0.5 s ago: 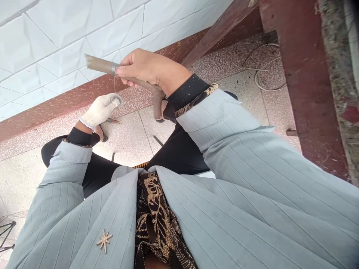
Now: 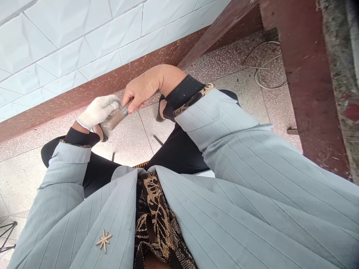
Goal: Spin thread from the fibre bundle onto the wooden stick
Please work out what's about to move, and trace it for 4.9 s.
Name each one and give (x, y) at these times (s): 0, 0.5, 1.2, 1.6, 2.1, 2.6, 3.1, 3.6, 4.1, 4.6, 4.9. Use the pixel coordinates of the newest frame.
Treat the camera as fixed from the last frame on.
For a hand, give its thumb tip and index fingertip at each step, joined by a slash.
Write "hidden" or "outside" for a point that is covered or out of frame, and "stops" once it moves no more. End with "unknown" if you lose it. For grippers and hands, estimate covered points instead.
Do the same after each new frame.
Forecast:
bent wooden stick: (129, 106) (129, 68) (128, 67) (128, 67) (127, 68) (129, 73) (132, 78) (132, 103) (133, 63) (133, 104) (131, 85)
small coil of grey thread: (116, 104) (119, 103) (117, 101) (117, 102) (118, 100) (117, 103) (116, 99) (119, 106) (123, 106) (116, 99) (117, 101)
left hand: (118, 103)/(118, 107) (120, 106)/(123, 110) (119, 103)/(122, 107) (118, 104)/(120, 108) (118, 101)/(121, 106) (120, 105)/(121, 109) (119, 99)/(120, 105) (121, 107)/(121, 111) (123, 106)/(125, 111) (117, 100)/(119, 104) (120, 102)/(119, 106)
right hand: (131, 112)/(136, 112) (121, 75)/(127, 77) (119, 67)/(124, 73) unknown

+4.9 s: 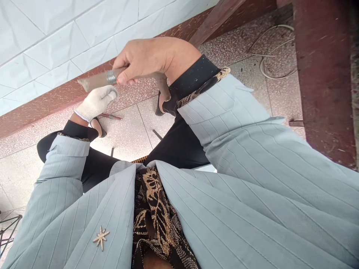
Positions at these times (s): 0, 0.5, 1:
bent wooden stick: (127, 74) (129, 97) (127, 47)
small coil of grey thread: (113, 93) (117, 102) (118, 97)
left hand: (116, 94)/(116, 99) (119, 102)/(120, 106) (120, 96)/(121, 103)
right hand: (123, 84)/(125, 88) (132, 102)/(137, 99) (121, 56)/(123, 61)

